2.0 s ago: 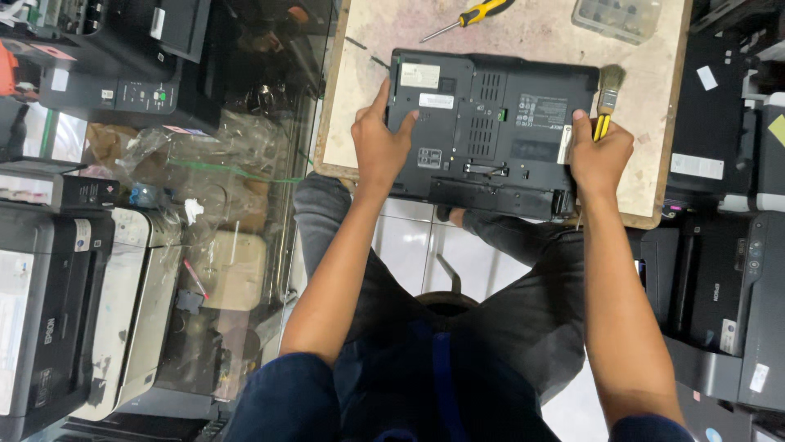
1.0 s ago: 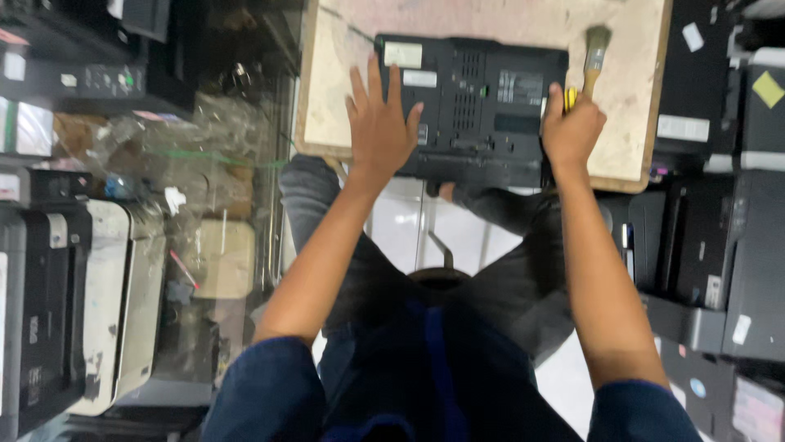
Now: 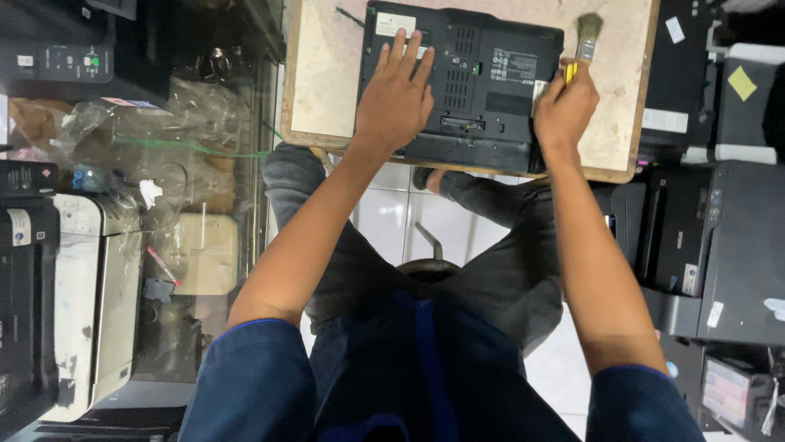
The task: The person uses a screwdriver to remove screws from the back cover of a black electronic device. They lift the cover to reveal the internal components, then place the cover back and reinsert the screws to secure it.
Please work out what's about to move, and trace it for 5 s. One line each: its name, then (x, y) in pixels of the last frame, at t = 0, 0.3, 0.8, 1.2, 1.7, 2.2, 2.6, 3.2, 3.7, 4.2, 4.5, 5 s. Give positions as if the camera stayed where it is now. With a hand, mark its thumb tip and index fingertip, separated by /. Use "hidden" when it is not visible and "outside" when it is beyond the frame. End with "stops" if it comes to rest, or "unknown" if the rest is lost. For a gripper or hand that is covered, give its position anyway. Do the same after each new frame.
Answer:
long screwdriver with yellow, black-striped handle: (569, 76) (551, 72) (542, 80) (550, 65) (522, 52) (520, 70) (515, 69) (599, 4) (511, 68) stops
left hand: (433, 87)/(431, 48) (432, 88)/(434, 50) (449, 99)/(448, 60) (459, 70)/(437, 63) (484, 51)/(483, 42) (475, 56)/(477, 49) (475, 64)/(478, 62) (479, 60)/(476, 72) (478, 66)/(470, 81) (474, 54)/(473, 58) (466, 47)/(466, 48) (465, 48)/(464, 48)
right hand: (569, 76)/(563, 61) (555, 83)/(556, 49) (544, 83)/(540, 62) (541, 68)/(529, 62) (493, 53)/(498, 43) (494, 63)/(488, 47) (488, 73)/(484, 50) outside/(581, 2) (484, 79)/(485, 57) stops

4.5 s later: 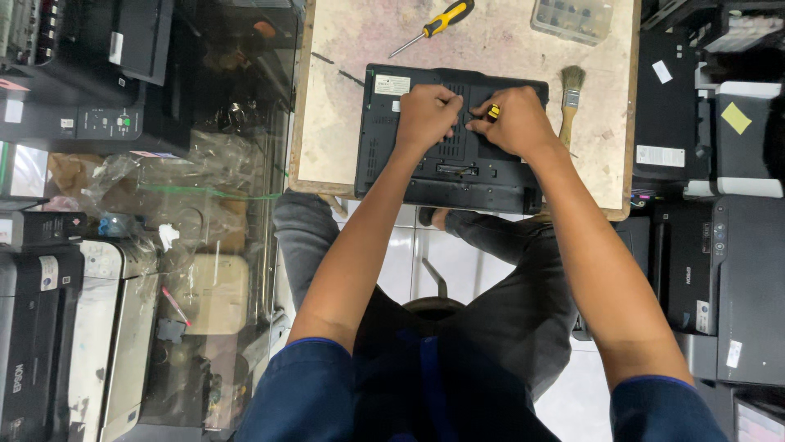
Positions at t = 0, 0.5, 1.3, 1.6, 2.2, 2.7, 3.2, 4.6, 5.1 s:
long screwdriver with yellow, black-striped handle: (494, 112) (499, 114) (519, 100) (537, 73) (543, 71) (548, 72) (537, 68) (511, 47) (539, 61)
left hand: (457, 99)/(458, 99) (456, 101)/(456, 99) (469, 115)/(461, 110) (470, 118)/(462, 113) (471, 120)/(460, 120) (470, 120)/(460, 118) (469, 116)/(462, 118) (501, 89)/(506, 99) (532, 83)/(522, 81)
right hand: (474, 124)/(474, 113) (478, 125)/(475, 108) (493, 93)/(487, 88) (515, 59)/(506, 69) (524, 44)/(541, 66) (531, 42)/(541, 72) (509, 47)/(535, 70) (506, 54)/(521, 47) (536, 23)/(574, 28)

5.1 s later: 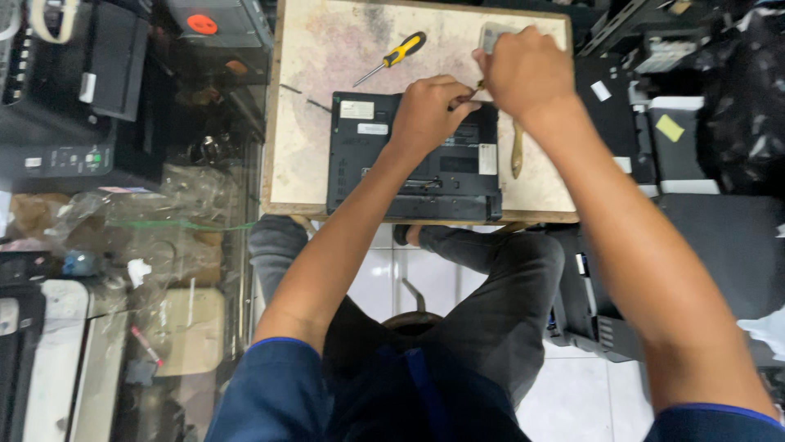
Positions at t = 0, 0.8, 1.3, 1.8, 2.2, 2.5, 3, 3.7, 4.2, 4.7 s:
long screwdriver with yellow, black-striped handle: (481, 85) (456, 69) (457, 92) (462, 79) (462, 75) (456, 82) (459, 88) (445, 74) (460, 79) (454, 74)
left hand: (476, 103)/(468, 102) (447, 98)/(452, 113) (454, 107)/(460, 115) (454, 103)/(448, 119) (457, 102)/(461, 115) (455, 101)/(441, 118) (461, 103)/(454, 111) (452, 96)/(453, 111) (451, 97)/(467, 87) (447, 109)/(452, 125)
right hand: (474, 53)/(507, 57) (452, 81)/(456, 71) (459, 77)/(466, 85) (459, 80)/(467, 70) (467, 80)/(466, 69) (445, 63)/(477, 72) (453, 62)/(474, 65) (451, 81)/(447, 71) (452, 51)/(469, 55) (446, 38)/(455, 77)

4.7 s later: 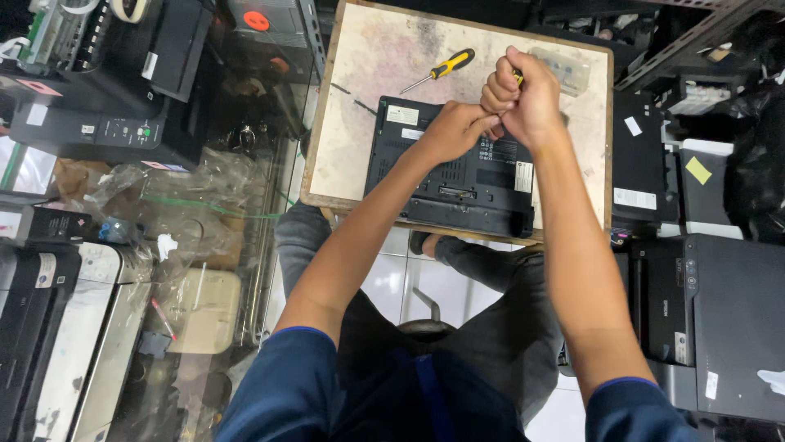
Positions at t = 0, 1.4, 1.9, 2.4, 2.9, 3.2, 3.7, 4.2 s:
long screwdriver with yellow, black-striped handle: (513, 83) (519, 100) (514, 91) (526, 104) (520, 101) (521, 101) (519, 103) (511, 105)
left hand: (497, 118)/(498, 134) (505, 122)/(514, 115) (505, 119)/(512, 115) (500, 118)/(508, 120) (502, 125)/(509, 116) (503, 127)/(510, 118) (507, 131)/(507, 122) (505, 127)/(504, 123)
right hand: (510, 49)/(513, 86) (522, 90)/(539, 91) (519, 89)/(525, 80) (522, 94)/(559, 99) (521, 97)/(522, 91) (525, 100)/(519, 93) (531, 96)/(515, 97) (507, 91)/(527, 94)

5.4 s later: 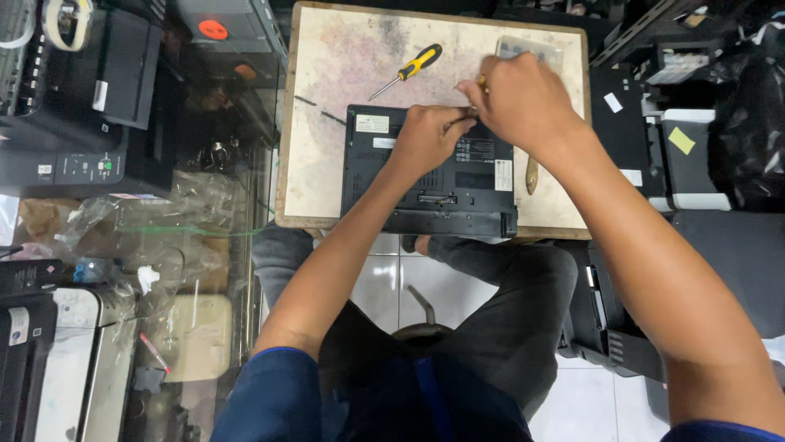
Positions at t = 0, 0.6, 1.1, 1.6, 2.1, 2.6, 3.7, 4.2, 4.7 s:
long screwdriver with yellow, black-striped handle: (478, 96) (476, 92) (460, 91) (474, 96) (581, 100) (581, 160) (517, 93) (488, 111) (471, 132)
clear plastic screw organizer box: (530, 55) (530, 55) (530, 55) (530, 55) (530, 55) (532, 59) (457, 114) (435, 135) (427, 148)
left hand: (469, 121)/(466, 127) (469, 124)/(466, 136) (456, 120)/(465, 126) (462, 123)/(467, 134) (434, 134)/(436, 121) (518, 90)/(530, 40) (446, 141)/(455, 110) (429, 155)/(431, 133) (428, 172)/(426, 167)
right hand: (468, 89)/(485, 76) (474, 99)/(482, 92) (469, 95)/(447, 75) (470, 99)/(466, 89) (581, 89)/(574, 94) (562, 181)/(562, 172) (482, 100)/(478, 95) (457, 123)/(454, 118) (448, 137)/(446, 131)

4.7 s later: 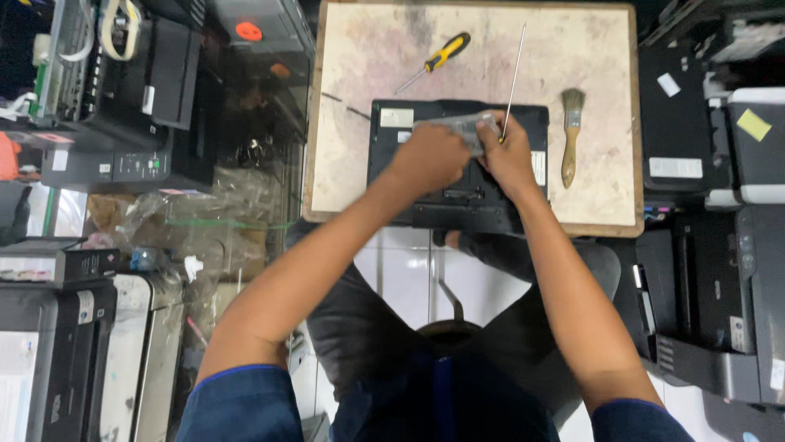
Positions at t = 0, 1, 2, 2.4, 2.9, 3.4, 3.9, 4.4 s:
long screwdriver with yellow, black-striped handle: (507, 115) (501, 126) (514, 131) (574, 135) (565, 155) (545, 170) (539, 171) (525, 172)
clear plastic screw organizer box: (459, 134) (456, 141) (456, 145) (451, 140) (440, 140) stops
left hand: (460, 159)/(457, 154) (438, 91)/(444, 80) (452, 172)/(438, 128) (449, 170)/(434, 121) (438, 163)/(429, 118) stops
right hand: (482, 121)/(479, 114) (491, 138)/(497, 121) (519, 151)/(513, 134) (580, 148)/(576, 141) (571, 160)/(559, 168) (548, 180)/(562, 175) (544, 174)/(556, 172) (530, 176)/(541, 173)

